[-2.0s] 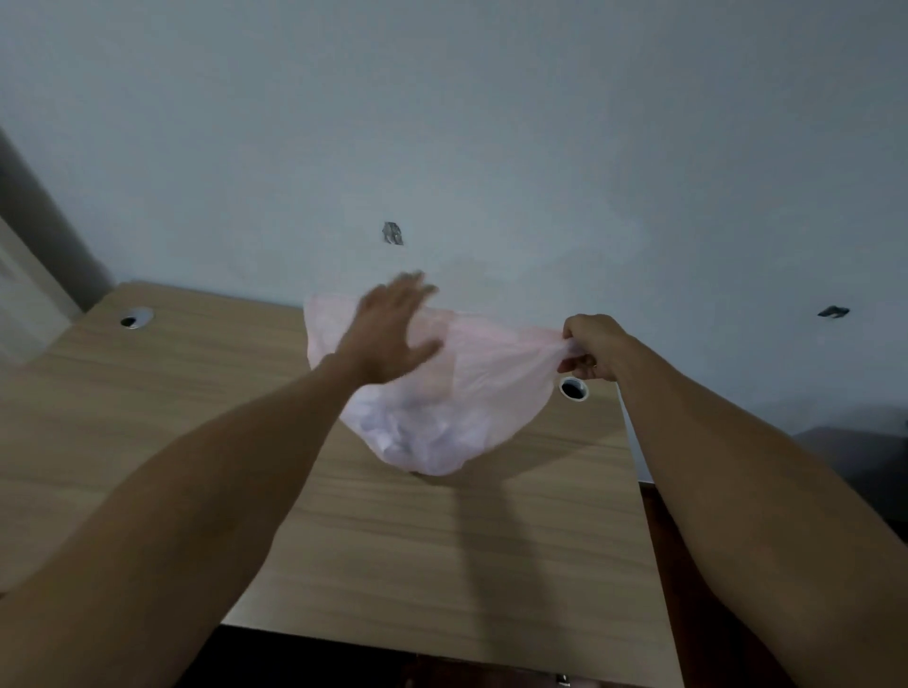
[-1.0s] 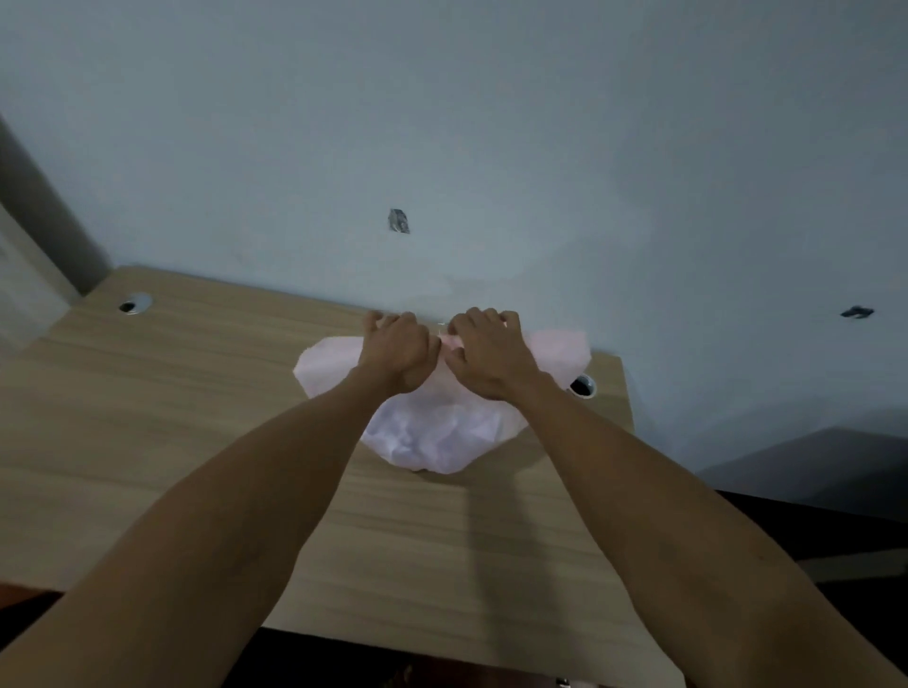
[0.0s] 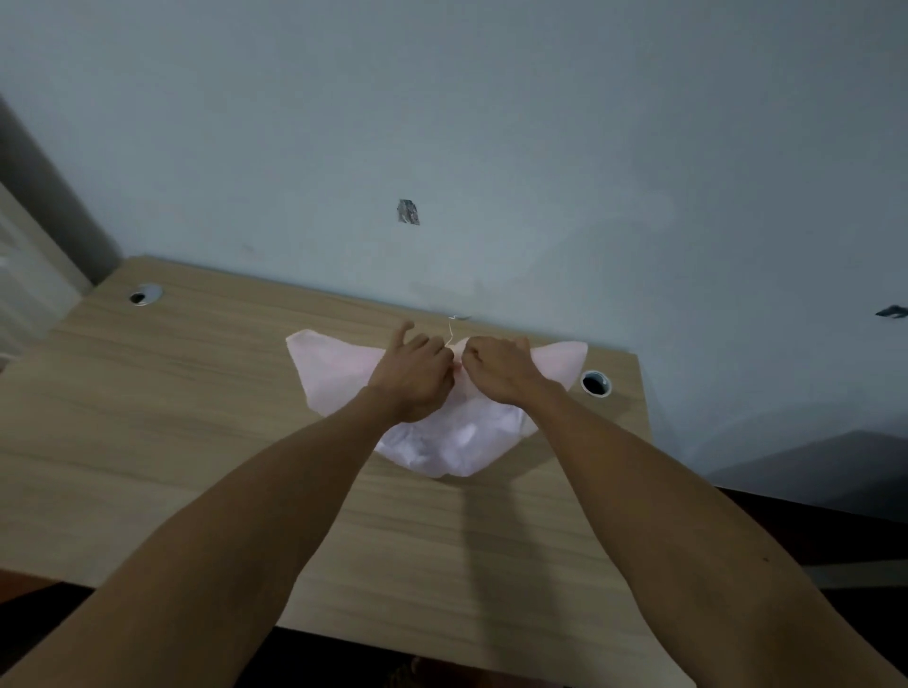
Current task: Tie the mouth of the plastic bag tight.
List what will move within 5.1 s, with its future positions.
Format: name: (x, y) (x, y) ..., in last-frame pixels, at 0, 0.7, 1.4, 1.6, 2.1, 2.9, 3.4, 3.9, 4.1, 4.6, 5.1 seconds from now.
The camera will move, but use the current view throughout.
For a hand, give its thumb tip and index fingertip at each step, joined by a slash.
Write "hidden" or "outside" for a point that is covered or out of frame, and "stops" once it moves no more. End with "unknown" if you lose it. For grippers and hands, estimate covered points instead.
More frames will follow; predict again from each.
pink plastic garbage bag: (447, 411) (462, 410) (436, 416) (447, 418) (472, 412) (489, 402) (482, 432) (472, 445) (464, 460) (467, 434) (452, 418)
left hand: (447, 367)/(437, 372) (475, 371)/(453, 368) (393, 390)/(350, 368) (408, 371)/(400, 365) (467, 359)/(472, 324) (484, 318)/(478, 337) (489, 346)/(507, 339) (472, 351)/(475, 365) (469, 373)/(471, 369) (478, 352)/(496, 363) (448, 339)/(460, 356)
right hand: (469, 352)/(471, 368) (475, 351)/(478, 345) (450, 385)/(492, 341) (448, 389)/(497, 355) (487, 365)/(502, 342) (541, 311)/(533, 325) (508, 349)/(505, 348) (473, 379)/(482, 349) (462, 398)/(460, 359) (491, 350)/(488, 352) (465, 366)/(471, 325)

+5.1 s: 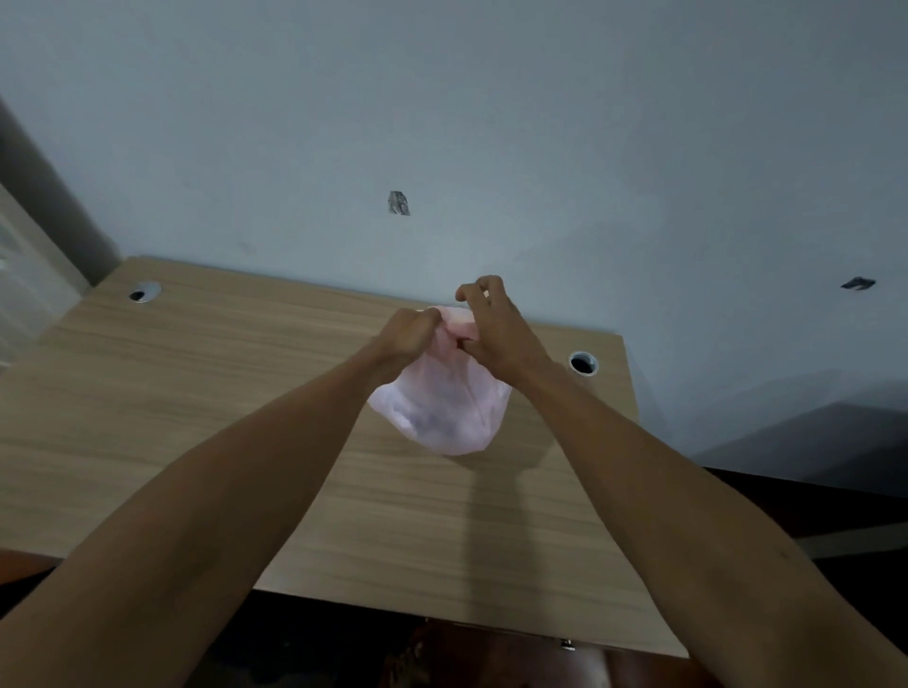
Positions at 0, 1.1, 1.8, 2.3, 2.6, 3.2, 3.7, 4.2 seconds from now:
pink plastic garbage bag: (447, 389) (452, 381) (459, 380) (466, 394) (466, 393) (464, 402) (465, 405) (440, 411)
left hand: (441, 314)/(453, 330) (401, 335)/(399, 350) (456, 297)/(452, 321) (472, 337)/(475, 352) (473, 349)/(469, 341) (468, 355)/(451, 353) (466, 353)/(452, 351) (447, 343)/(447, 362)
right hand: (457, 340)/(461, 301) (509, 351)/(519, 369) (471, 324)/(469, 316) (484, 349)/(479, 335) (470, 354)/(476, 333) (477, 338)/(477, 342) (491, 341)/(482, 334) (463, 359)/(483, 384)

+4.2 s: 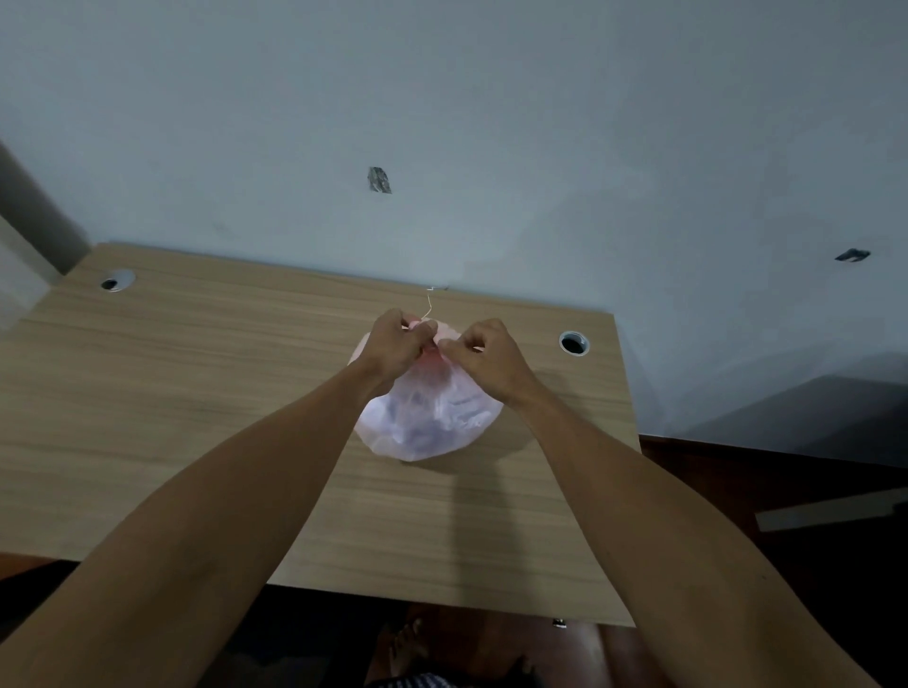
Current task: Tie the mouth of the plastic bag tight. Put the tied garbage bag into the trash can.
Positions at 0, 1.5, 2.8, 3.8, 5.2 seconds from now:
pink plastic garbage bag: (426, 397) (420, 385) outside hidden outside
left hand: (432, 327)/(432, 347) (385, 354)/(364, 356) outside unknown
right hand: (448, 344)/(469, 369) (468, 353)/(480, 357) outside unknown

